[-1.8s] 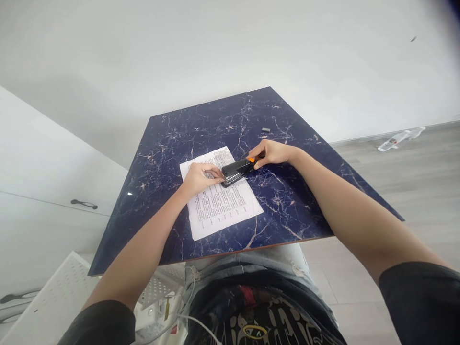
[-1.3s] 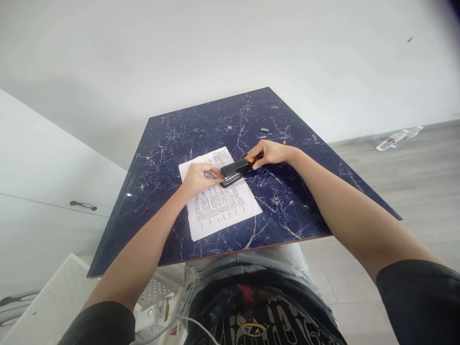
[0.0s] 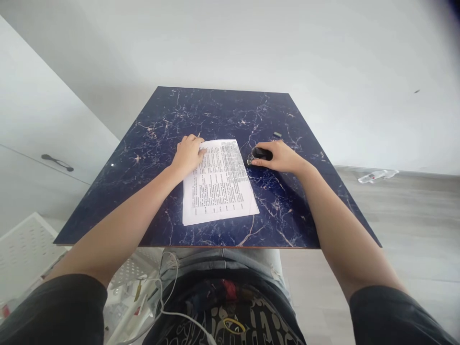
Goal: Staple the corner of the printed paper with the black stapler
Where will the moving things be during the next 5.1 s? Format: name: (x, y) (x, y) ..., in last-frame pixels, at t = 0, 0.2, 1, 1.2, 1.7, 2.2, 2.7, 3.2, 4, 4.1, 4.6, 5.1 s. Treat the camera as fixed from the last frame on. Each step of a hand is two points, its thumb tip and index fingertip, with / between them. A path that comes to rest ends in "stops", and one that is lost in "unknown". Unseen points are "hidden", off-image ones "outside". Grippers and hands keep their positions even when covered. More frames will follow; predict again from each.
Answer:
black stapler with orange button: (260, 155) (260, 156) (257, 163) (257, 163) (259, 161) (253, 165) (258, 165) (257, 168) stops
printed white paper sheets: (218, 181) (219, 182) (216, 173) (216, 169) (219, 158) (215, 171) (206, 178) stops
left hand: (204, 150)/(206, 143) (203, 149)/(205, 144) (197, 141)/(203, 139) (195, 138)/(199, 134) (191, 133)/(194, 133) (235, 172)/(235, 154) (234, 189)/(247, 176) (234, 192)/(246, 177) (228, 200)/(245, 179) (229, 200)/(245, 179) (230, 195)/(245, 177) (230, 196)/(245, 177)
right hand: (252, 163)/(257, 158) (250, 163)/(258, 159) (252, 151)/(272, 157) (251, 151)/(273, 157) (251, 151)/(271, 159) (244, 154)/(262, 165) (259, 176)/(252, 158) (264, 171)/(252, 162) (265, 170)/(253, 166) (264, 170)/(252, 165) (260, 176)/(249, 167) (264, 171)/(250, 166)

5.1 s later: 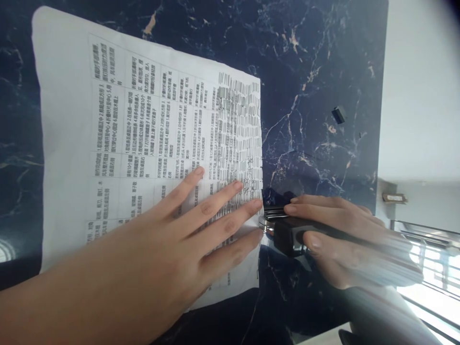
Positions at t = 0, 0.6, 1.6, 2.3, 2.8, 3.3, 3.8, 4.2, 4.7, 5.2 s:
black stapler with orange button: (298, 234) (296, 232) (307, 216) (303, 209) (306, 210) (322, 218) (321, 222) stops
small strip of metal staples: (339, 115) (339, 115) (339, 115) (339, 115) (339, 115) (339, 115) (339, 115) (339, 115) (339, 115) (394, 133)
left hand: (214, 272)/(264, 238) (211, 273)/(262, 238) (219, 271)/(261, 237) (223, 262)/(264, 234) (220, 260)/(260, 219) (216, 258)/(257, 220) (218, 263)/(242, 228) (217, 268)/(234, 232) (220, 256)/(233, 226) (240, 243)/(237, 206)
right hand: (310, 226)/(299, 237) (313, 225)/(295, 233) (321, 218)/(313, 221) (322, 220)/(331, 215) (323, 225)/(341, 216) (328, 227)/(353, 210) (374, 226)/(359, 196) (358, 161)/(357, 157) (340, 123)/(357, 106) (391, 157)/(387, 133)

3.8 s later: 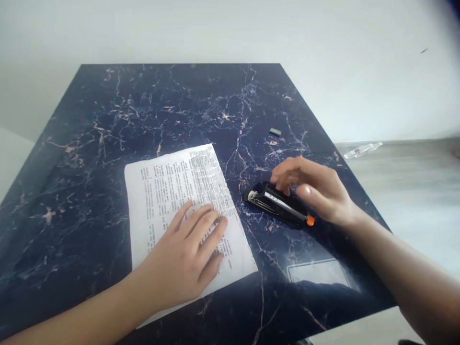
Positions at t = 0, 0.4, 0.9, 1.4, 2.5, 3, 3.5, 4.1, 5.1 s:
black stapler with orange button: (279, 204) (279, 204) (279, 204) (279, 204) (264, 163) (248, 179) (246, 203) (246, 199) (263, 195)
printed white paper sheets: (185, 221) (185, 221) (185, 221) (185, 221) (210, 243) (217, 240) (217, 240) (218, 239) (276, 246)
small strip of metal staples: (275, 132) (275, 132) (275, 132) (285, 140) hidden hidden hidden hidden hidden
left hand: (220, 252)/(229, 225) (218, 253)/(224, 228) (215, 242)/(223, 226) (225, 231)/(221, 213) (245, 251)/(252, 212) (223, 223)/(215, 194) (227, 221)/(216, 192) (221, 235)/(221, 190) (222, 231)/(216, 173)
right hand: (284, 193)/(277, 180) (286, 158)/(288, 156) (275, 139)/(283, 125) (285, 153)/(284, 140) (273, 173)/(262, 157) (251, 188)/(239, 165) (250, 226)/(232, 196) (269, 235)/(253, 209) (296, 222)/(268, 194)

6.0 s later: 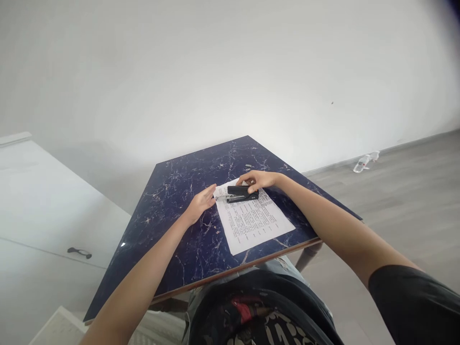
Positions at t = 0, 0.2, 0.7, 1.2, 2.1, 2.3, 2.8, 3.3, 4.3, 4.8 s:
black stapler with orange button: (241, 194) (238, 193) (223, 188) (230, 182) (243, 197) stops
left hand: (215, 199)/(216, 183) (187, 182)/(206, 178) (187, 184)/(212, 187) (195, 189)/(201, 187) (164, 198)/(163, 197) (164, 199)/(167, 197) (165, 198)/(168, 196) (167, 196)/(170, 194) (226, 209)/(223, 205) (228, 209)/(223, 207)
right hand: (247, 194)/(238, 191) (241, 199)/(233, 194) (233, 186)/(214, 190) (235, 186)/(226, 182) (249, 173)/(247, 174) (251, 171)/(248, 168) stops

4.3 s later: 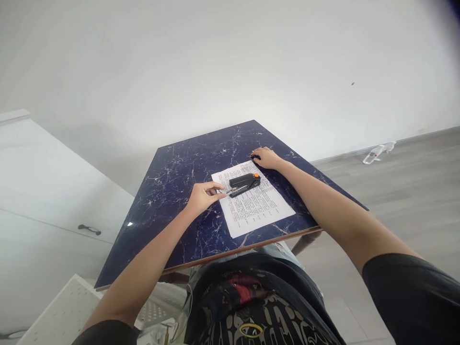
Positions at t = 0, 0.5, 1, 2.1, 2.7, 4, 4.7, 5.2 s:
black stapler with orange button: (244, 184) (244, 184) (244, 184) (244, 184) (246, 183) (259, 183) (169, 205) (171, 205)
printed white paper sheets: (251, 197) (251, 197) (251, 197) (251, 197) (252, 199) (268, 195) (174, 219) (175, 218)
left hand: (226, 195)/(223, 191) (228, 195)/(224, 193) (228, 196)/(221, 196) (228, 197)/(225, 195) (224, 194)/(222, 190) (164, 172)/(165, 175) (94, 198)/(96, 200) (106, 188)/(107, 195)
right hand: (255, 158)/(251, 156) (255, 158)/(251, 156) (255, 158)/(250, 156) (255, 158)/(250, 156) (239, 164)/(234, 175) (239, 174)/(239, 160) (162, 195)/(167, 182) (174, 194)/(167, 198)

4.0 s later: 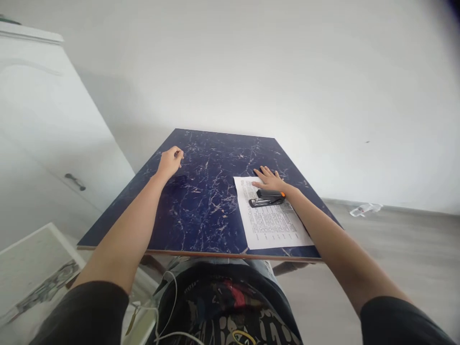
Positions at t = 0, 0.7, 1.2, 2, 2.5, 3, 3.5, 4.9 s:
black stapler with orange button: (267, 197) (172, 187) (178, 188) (228, 193) (228, 193) (231, 194) (231, 194) (240, 175)
printed white paper sheets: (270, 212) (172, 203) (176, 203) (227, 208) (233, 211) stops
left hand: (181, 154)/(180, 157) (101, 152)/(102, 156) (118, 148)/(116, 154) (216, 186)/(214, 185) (215, 204)/(214, 196) (218, 205)/(217, 196) (217, 205)/(219, 195) (211, 173)/(212, 171)
right hand: (251, 182)/(253, 170) (169, 175)/(177, 164) (183, 179)/(174, 180) (239, 175)/(233, 175) (242, 200)/(238, 194) (246, 192)/(236, 190) (244, 192)/(237, 193) (241, 183)/(241, 179)

